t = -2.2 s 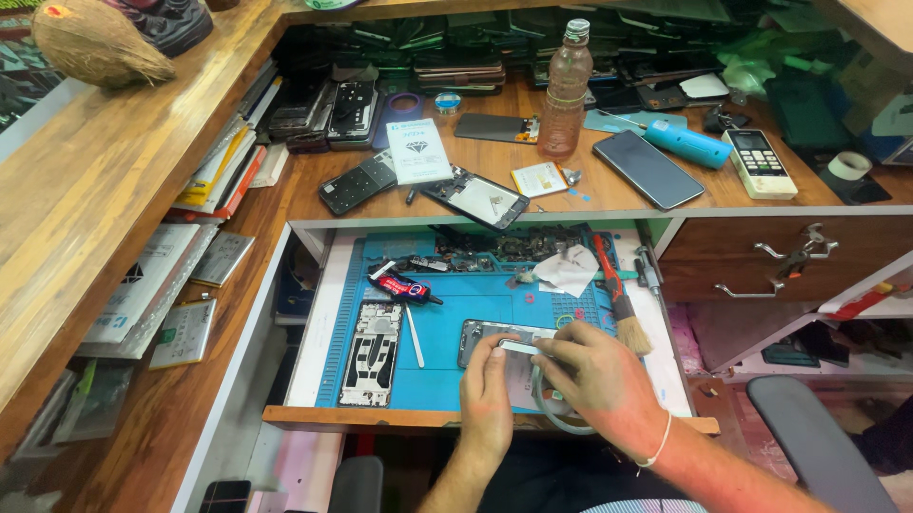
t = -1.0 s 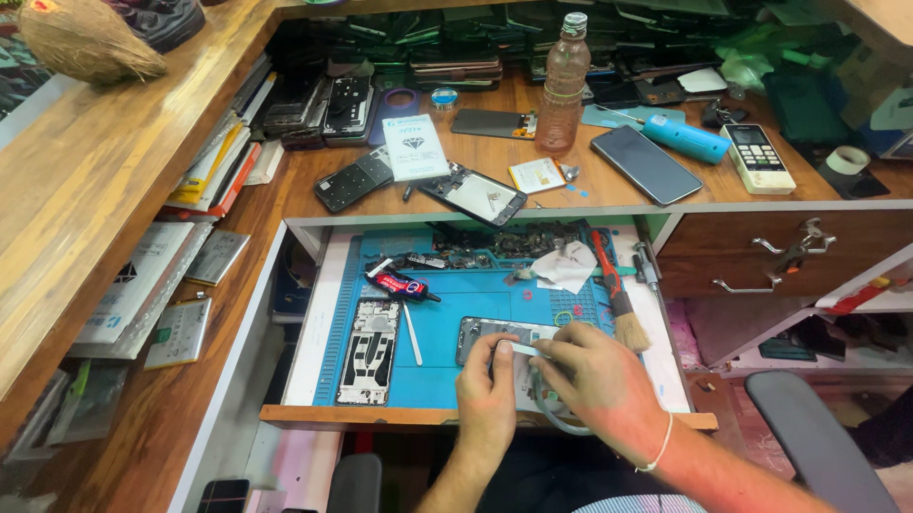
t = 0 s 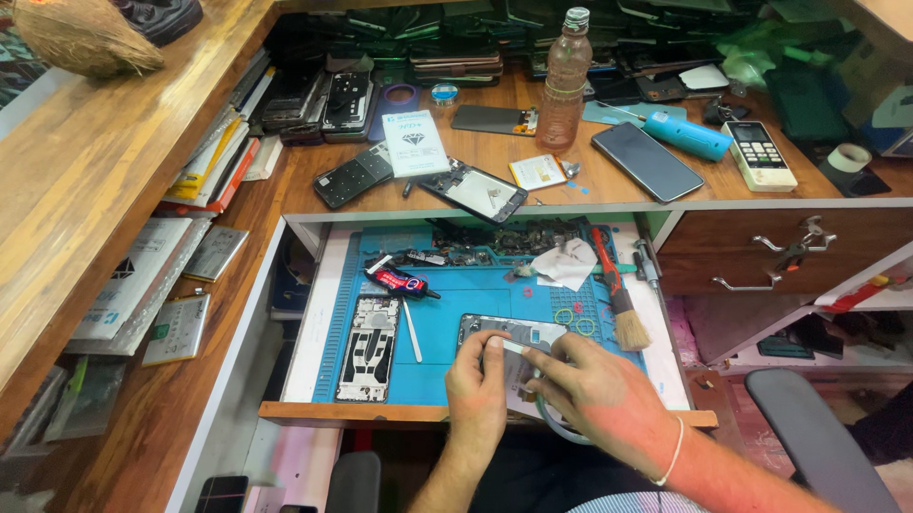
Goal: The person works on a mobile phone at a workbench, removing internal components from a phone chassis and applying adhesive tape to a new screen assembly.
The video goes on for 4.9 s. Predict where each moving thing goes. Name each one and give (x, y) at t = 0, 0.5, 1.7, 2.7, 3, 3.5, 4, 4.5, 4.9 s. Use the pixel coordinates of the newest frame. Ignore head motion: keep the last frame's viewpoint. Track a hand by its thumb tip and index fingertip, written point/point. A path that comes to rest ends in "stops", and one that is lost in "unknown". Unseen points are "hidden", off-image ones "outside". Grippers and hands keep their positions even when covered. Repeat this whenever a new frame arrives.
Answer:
phone screen assembly: (528, 380) (528, 381) (526, 381) (519, 379) (518, 380) (516, 378) (562, 403) (573, 449) (567, 449)
thin roll of adhesive tape: (573, 409) (573, 410) (592, 427) hidden hidden (632, 415) (648, 414) (646, 422) (628, 393)
left hand: (495, 339)/(507, 340) (495, 338)/(507, 338) (497, 338)/(496, 336) (478, 332)/(480, 329) (479, 333)/(481, 329) (470, 327)/(477, 326) (504, 372)/(505, 365) (580, 394)/(579, 393) (578, 392)/(565, 401)
right hand: (532, 390)/(524, 356) (532, 389)/(528, 355) (548, 409)/(538, 363) (573, 419)/(558, 366) (576, 417)/(559, 367) (598, 401)/(582, 367) (624, 366)/(624, 381) (601, 392)/(598, 401) (601, 402)/(594, 388)

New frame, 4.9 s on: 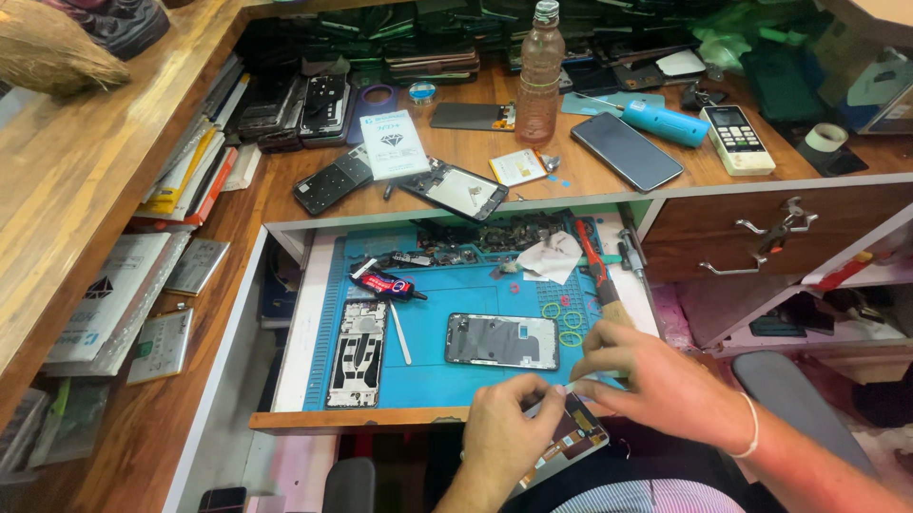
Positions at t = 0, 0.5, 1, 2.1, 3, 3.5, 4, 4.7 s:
phone screen assembly: (553, 445) (542, 442) (545, 413) (572, 403) (566, 404) (565, 405) stops
thin roll of adhesive tape: (611, 385) (612, 382) (640, 438) (605, 411) (598, 416) (597, 417) (597, 419) (590, 424)
left hand: (562, 386)/(550, 396) (552, 386)/(533, 403) (491, 357)/(497, 337) (537, 371)/(526, 345) (535, 366)/(540, 353) (534, 366)/(540, 357) (536, 365)/(542, 356) (527, 364)/(537, 358)
right hand: (584, 396)/(577, 381) (598, 442)/(579, 414) (627, 396)/(613, 371) (564, 379)/(565, 358) (554, 376)/(556, 359) (556, 381)/(554, 360) (557, 384)/(558, 364) (554, 408)/(552, 373)

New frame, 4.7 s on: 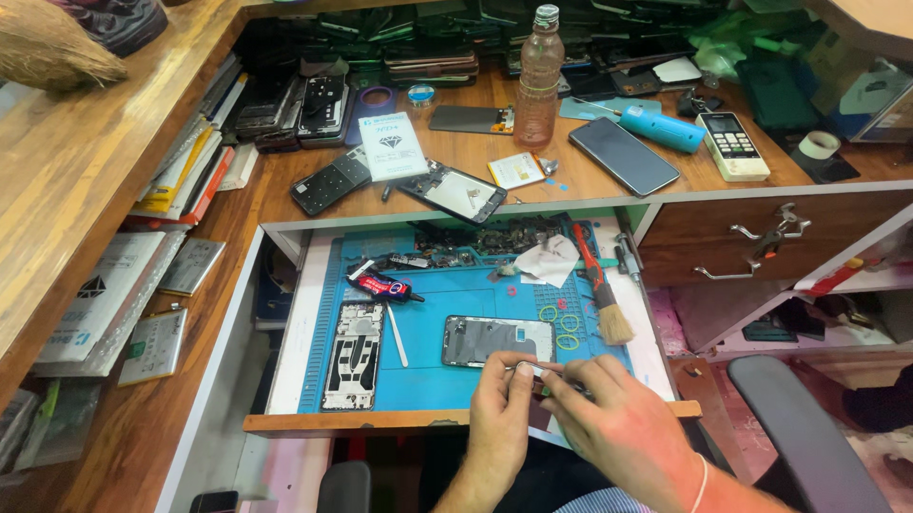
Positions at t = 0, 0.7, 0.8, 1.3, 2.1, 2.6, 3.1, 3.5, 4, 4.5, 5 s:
phone screen assembly: (556, 409) (555, 410) (552, 410) (547, 410) (542, 409) (539, 408) (537, 407) (533, 406) (517, 396) (521, 396) (581, 432)
thin roll of adhesive tape: (588, 427) (586, 432) (592, 444) (608, 456) (624, 463) (627, 466) (641, 471) (639, 472) (641, 452) (643, 436) (664, 439)
left hand: (525, 368)/(535, 362) (528, 367)/(531, 366) (524, 366)/(525, 362) (510, 359)/(517, 358) (523, 364)/(510, 355) (519, 362)/(508, 354) (508, 357)/(498, 349) (504, 356)/(494, 348) (477, 346)/(469, 338) (479, 348)/(470, 339) (530, 406)/(524, 378)
right hand: (552, 412)/(551, 377) (551, 420)/(548, 376) (554, 427)/(549, 381) (563, 432)/(552, 385) (580, 438)/(555, 385) (583, 444)/(555, 385) (591, 445)/(574, 392) (590, 446)/(571, 391) (613, 450)/(590, 395) (616, 430)/(611, 383) (638, 393)/(630, 398)

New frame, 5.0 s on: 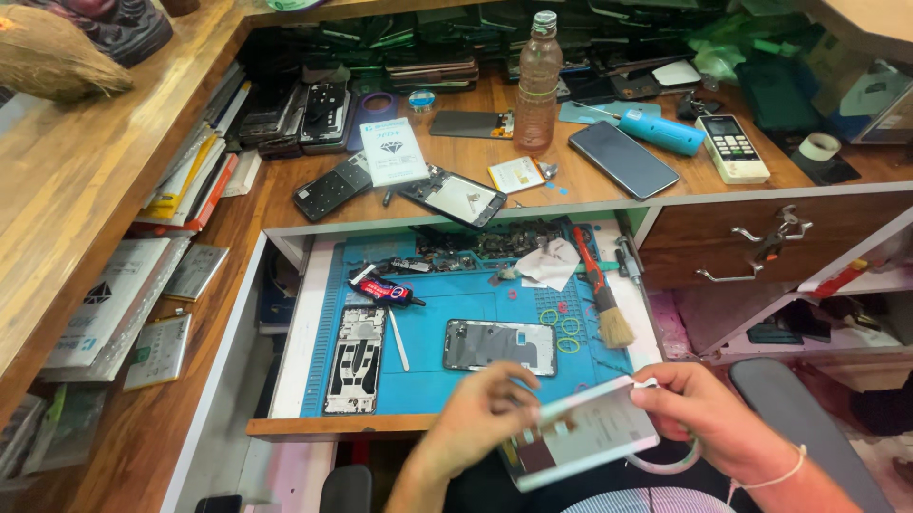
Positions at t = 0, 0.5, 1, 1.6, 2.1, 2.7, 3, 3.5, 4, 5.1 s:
phone screen assembly: (579, 433) (571, 449) (570, 457) (573, 455) (571, 455) (564, 462) (550, 462) (535, 440) (529, 455) (551, 453)
thin roll of adhesive tape: (662, 440) (630, 428) (609, 418) hidden hidden hidden hidden (604, 388) (602, 372) (584, 386)
left hand: (528, 408)/(522, 380) (569, 405)/(571, 404) (559, 415)/(561, 411) (561, 412)/(571, 404) (563, 415)/(571, 410) (564, 423)/(567, 422) (559, 413)/(561, 410) (554, 404)/(546, 404) (549, 406)/(527, 416) (553, 401)/(549, 413)
right hand: (637, 394)/(628, 400) (599, 397)/(578, 397) (609, 397)/(597, 384) (603, 179)/(643, 137) (588, 176)/(640, 149) (586, 425)/(572, 409) (583, 411)/(577, 403) (577, 412)/(578, 397) (592, 431)/(571, 405) (604, 378)/(604, 367)

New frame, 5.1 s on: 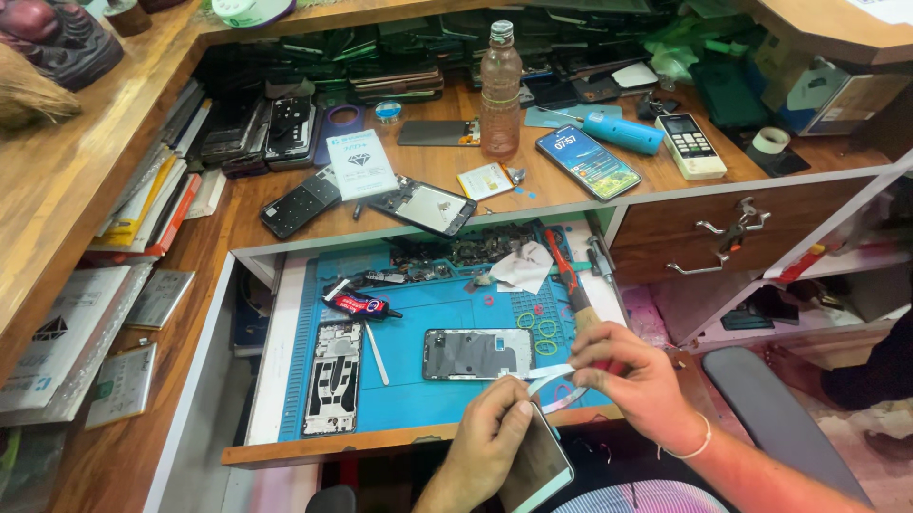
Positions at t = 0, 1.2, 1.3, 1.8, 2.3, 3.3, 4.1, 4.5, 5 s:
phone screen assembly: (531, 459) (515, 441) (505, 441) (519, 425) (507, 376) (462, 369) (453, 366) stops
thin roll of adhesive tape: (559, 389) (566, 355) (554, 309) (512, 261) stops
left hand: (529, 406)/(527, 419) (503, 384)/(503, 394) (494, 378)/(496, 397) (472, 364)/(490, 371) (460, 365)/(524, 354) (419, 360)/(483, 342) (422, 363)/(470, 344) stops
right hand: (579, 380)/(579, 369) (575, 329)/(558, 296) (567, 289)/(557, 260) (547, 383)/(533, 371) (536, 359)/(542, 314) (502, 470)/(475, 451) (486, 438)/(479, 423) stops

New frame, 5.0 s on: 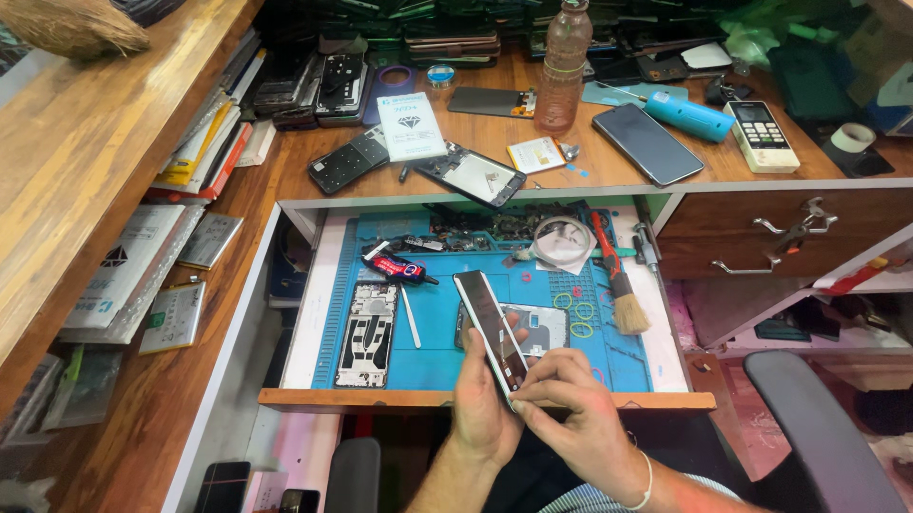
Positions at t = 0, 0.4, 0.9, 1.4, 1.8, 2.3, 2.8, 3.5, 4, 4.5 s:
phone screen assembly: (495, 338) (496, 339) (496, 338) (497, 337) (498, 339) (529, 349) (517, 347) (506, 343) stops
white tape backing strip: hidden hidden hidden hidden hidden (537, 358) (725, 316) hidden hidden hidden
left hand: (465, 333)/(508, 317) (470, 332)/(510, 317) (469, 333)/(500, 312) (469, 333)/(505, 314) (474, 335)/(495, 309) (490, 332)/(548, 329) (482, 325)/(558, 323) (463, 326)/(523, 314) (464, 330)/(523, 313) (469, 336)/(533, 326)
right hand: (521, 411)/(517, 399) (526, 409)/(521, 396) (526, 410)/(521, 397) (526, 413)/(525, 398) (525, 415)/(528, 401) (568, 359)/(572, 347) (709, 389)/(739, 400) (584, 411)/(577, 391) (569, 403)/(568, 387) (560, 397)/(555, 384)

